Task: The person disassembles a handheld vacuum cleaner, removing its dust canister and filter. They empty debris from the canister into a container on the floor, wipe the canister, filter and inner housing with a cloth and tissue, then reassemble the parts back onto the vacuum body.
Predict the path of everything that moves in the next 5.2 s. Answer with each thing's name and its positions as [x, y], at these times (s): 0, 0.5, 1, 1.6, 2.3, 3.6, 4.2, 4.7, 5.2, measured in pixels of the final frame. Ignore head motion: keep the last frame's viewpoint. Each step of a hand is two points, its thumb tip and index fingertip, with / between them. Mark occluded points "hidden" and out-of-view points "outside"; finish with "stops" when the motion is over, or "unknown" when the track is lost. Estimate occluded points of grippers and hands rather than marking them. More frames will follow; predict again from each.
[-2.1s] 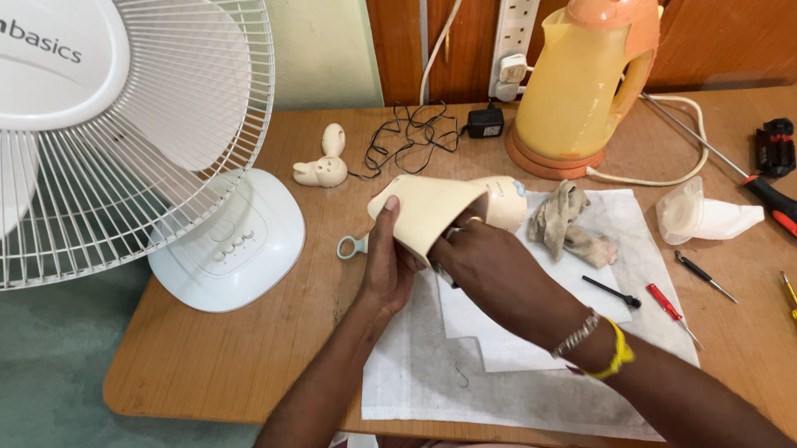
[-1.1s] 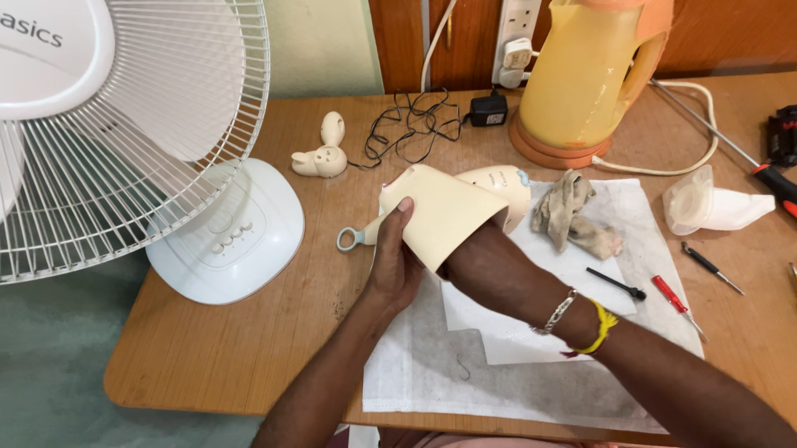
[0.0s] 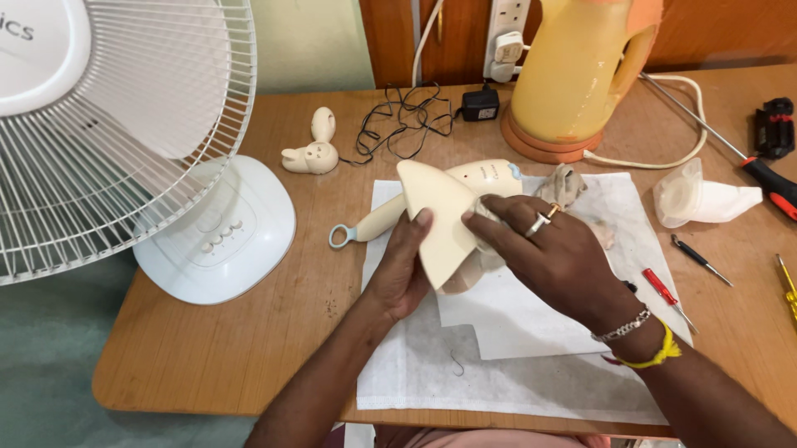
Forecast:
cream plastic dust canister: [442, 218] [434, 215] [434, 218] [430, 218] [421, 208] [442, 218] [438, 215] [449, 205] [442, 209]
black and white patterned cloth: [487, 228] [457, 270] [449, 277] [485, 279] [529, 282] hidden [508, 213] [502, 261] [446, 263]
left hand: [417, 208]/[444, 197] [398, 204]/[447, 201] [406, 210]/[435, 197] [399, 216]/[442, 205] [383, 201]/[418, 186] [420, 210]/[430, 201] [401, 206]/[433, 201] [399, 234]/[424, 201] [384, 209]/[431, 188]
right hand: [510, 238]/[481, 202] [482, 270]/[467, 246] [453, 270]/[444, 252] [443, 268]/[436, 245] [542, 287]/[505, 240] [467, 269]/[453, 246] [520, 236]/[511, 183] [487, 234]/[482, 237] [478, 263]/[458, 241]

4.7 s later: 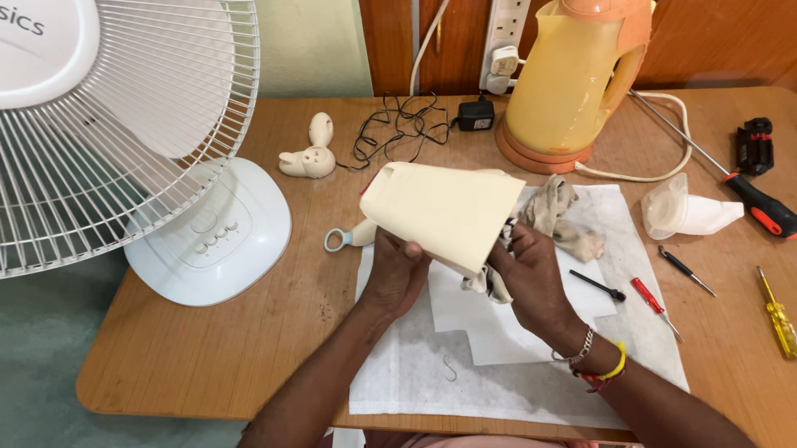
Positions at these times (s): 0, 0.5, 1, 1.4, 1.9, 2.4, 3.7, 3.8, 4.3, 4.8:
cream plastic dust canister: [443, 212] [436, 216] [432, 221] [442, 222] [442, 213] [447, 209] [420, 231] [418, 230] [432, 231] [425, 225]
black and white patterned cloth: [494, 268] [440, 268] [447, 292] [521, 236] [517, 240] [456, 275] [478, 293] [496, 263] [470, 275] [445, 287]
left hand: [394, 239]/[419, 207] [380, 214]/[426, 195] [387, 219]/[414, 195] [397, 206]/[426, 195] [387, 223]/[425, 197] [393, 219]/[430, 201] [373, 218]/[429, 198] [359, 207]/[423, 192] [389, 212]/[439, 203] [384, 210]/[430, 200]
right hand: [480, 241]/[475, 244] [471, 269]/[452, 247] [460, 286]/[436, 273] [534, 251]/[522, 223] [510, 240]/[532, 216] [460, 268]/[451, 248] [503, 259]/[499, 239] [526, 258]/[523, 236] [454, 276]/[444, 268] [471, 307]/[437, 293]

